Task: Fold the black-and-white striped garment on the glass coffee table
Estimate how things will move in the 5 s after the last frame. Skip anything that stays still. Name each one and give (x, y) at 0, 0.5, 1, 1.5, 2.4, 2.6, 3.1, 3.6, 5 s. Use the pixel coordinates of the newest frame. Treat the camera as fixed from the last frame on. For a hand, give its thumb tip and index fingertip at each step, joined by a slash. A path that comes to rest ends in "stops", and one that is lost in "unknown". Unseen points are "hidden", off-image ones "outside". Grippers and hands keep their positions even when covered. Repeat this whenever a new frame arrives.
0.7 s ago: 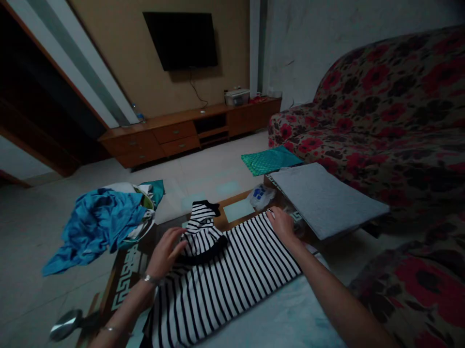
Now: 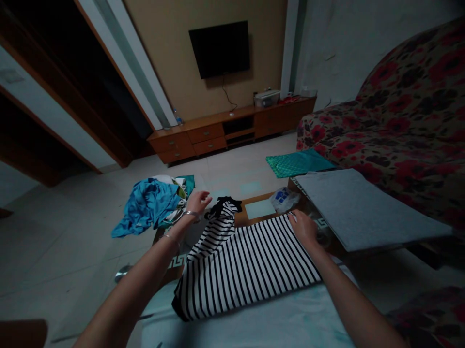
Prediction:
black-and-white striped shirt: (243, 266) (234, 271) (228, 272) (222, 276) (210, 282) (216, 279) (217, 279) (217, 277) (235, 259)
left hand: (211, 198)/(209, 194) (194, 259)/(193, 255) (187, 266)/(189, 260) (189, 270)/(185, 264) (173, 267)/(177, 268) (178, 265)/(178, 270) (180, 272)/(179, 271) (176, 262)/(176, 264) (224, 256)/(225, 240)
right hand: (292, 215)/(292, 215) (233, 216)/(230, 211) (236, 204)/(236, 203) (211, 217)/(212, 212) (198, 203)/(203, 204) (201, 202)/(205, 207) (193, 214)/(198, 210) (209, 195)/(209, 199) (220, 214)/(222, 202)

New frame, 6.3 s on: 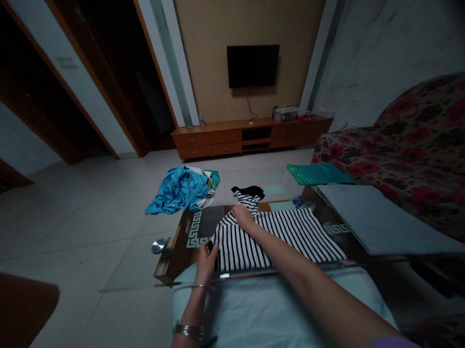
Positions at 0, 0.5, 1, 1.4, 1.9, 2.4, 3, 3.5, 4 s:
black-and-white striped shirt: (260, 242) (269, 230) (268, 232) (273, 231) (277, 236) (278, 235) (279, 237) (274, 233) (283, 239)
left hand: (216, 245)/(211, 242) (220, 251)/(208, 240) (239, 227)/(243, 223) (254, 218)/(253, 210) (260, 212)/(267, 215) (265, 212)/(271, 217) (262, 218)/(263, 216) (263, 212)/(262, 213) (286, 223)/(288, 216)
right hand: (233, 212)/(234, 213) (236, 209)/(234, 209) (286, 219)/(281, 217) (304, 220)/(297, 214) (306, 223)/(299, 218) (316, 207)/(312, 207) (321, 207)/(319, 208) (313, 203)/(309, 204) (311, 203)/(306, 202)

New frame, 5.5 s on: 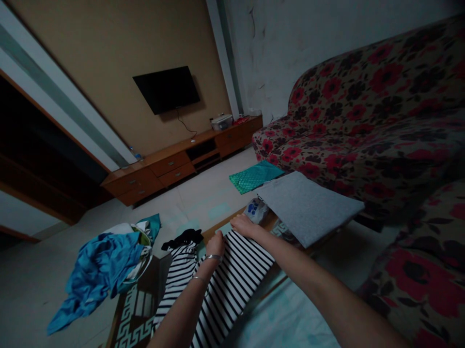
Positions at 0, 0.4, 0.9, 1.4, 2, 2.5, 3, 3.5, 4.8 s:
black-and-white striped shirt: (219, 280) (222, 282) (218, 282) (220, 275) (222, 274) (222, 271) (224, 271) (219, 284) (204, 298)
left hand: (223, 238)/(222, 238) (230, 245)/(233, 244) (226, 239)/(225, 233) (229, 239)/(225, 238) (221, 233)/(221, 234) (227, 233)/(224, 232) (225, 228)/(224, 229) (230, 246)/(226, 234) (187, 337)/(187, 306)
right hand: (234, 228)/(234, 227) (240, 221)/(242, 215) (240, 226)/(238, 222) (242, 216)/(244, 217) (267, 235)/(266, 236) (263, 244)/(264, 236) (272, 232)/(273, 223) (230, 226)/(227, 220) (227, 242)/(230, 233)

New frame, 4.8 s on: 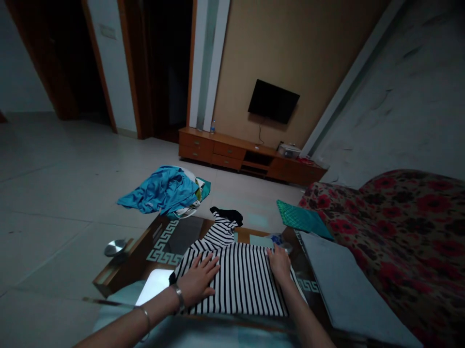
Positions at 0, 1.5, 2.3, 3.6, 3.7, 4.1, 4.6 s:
black-and-white striped shirt: (232, 274) (228, 274) (229, 272) (225, 268) (225, 268) (225, 267) (228, 265)
left hand: (215, 290)/(223, 267) (223, 279)/(224, 258) (213, 276)/(210, 270) (182, 249)/(187, 234) (186, 248)/(193, 235) (193, 253)/(199, 251) (224, 280)/(226, 269)
right hand: (270, 249)/(273, 244) (228, 219)/(228, 213) (241, 245)/(239, 246) (248, 251)/(244, 242) (248, 261)/(243, 245) (267, 274)/(255, 271) (248, 270)/(248, 263)

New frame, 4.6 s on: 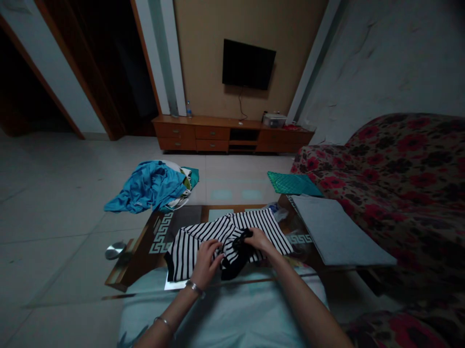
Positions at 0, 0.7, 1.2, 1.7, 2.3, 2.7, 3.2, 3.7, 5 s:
left hand: (221, 255)/(223, 246) (222, 270)/(222, 254) (233, 248)/(236, 250) (227, 253)/(232, 251) (232, 259)/(239, 255) (231, 259)/(231, 250) (233, 271)/(242, 263) (238, 259)/(243, 250) (238, 234)/(239, 225)
right hand: (245, 241)/(244, 236) (250, 223)/(244, 212) (252, 222)/(248, 216) (257, 219)/(255, 213) (249, 237)/(244, 237) (246, 239)/(241, 237) (233, 256)/(229, 253) (251, 220)/(251, 215) (274, 232)/(284, 227)

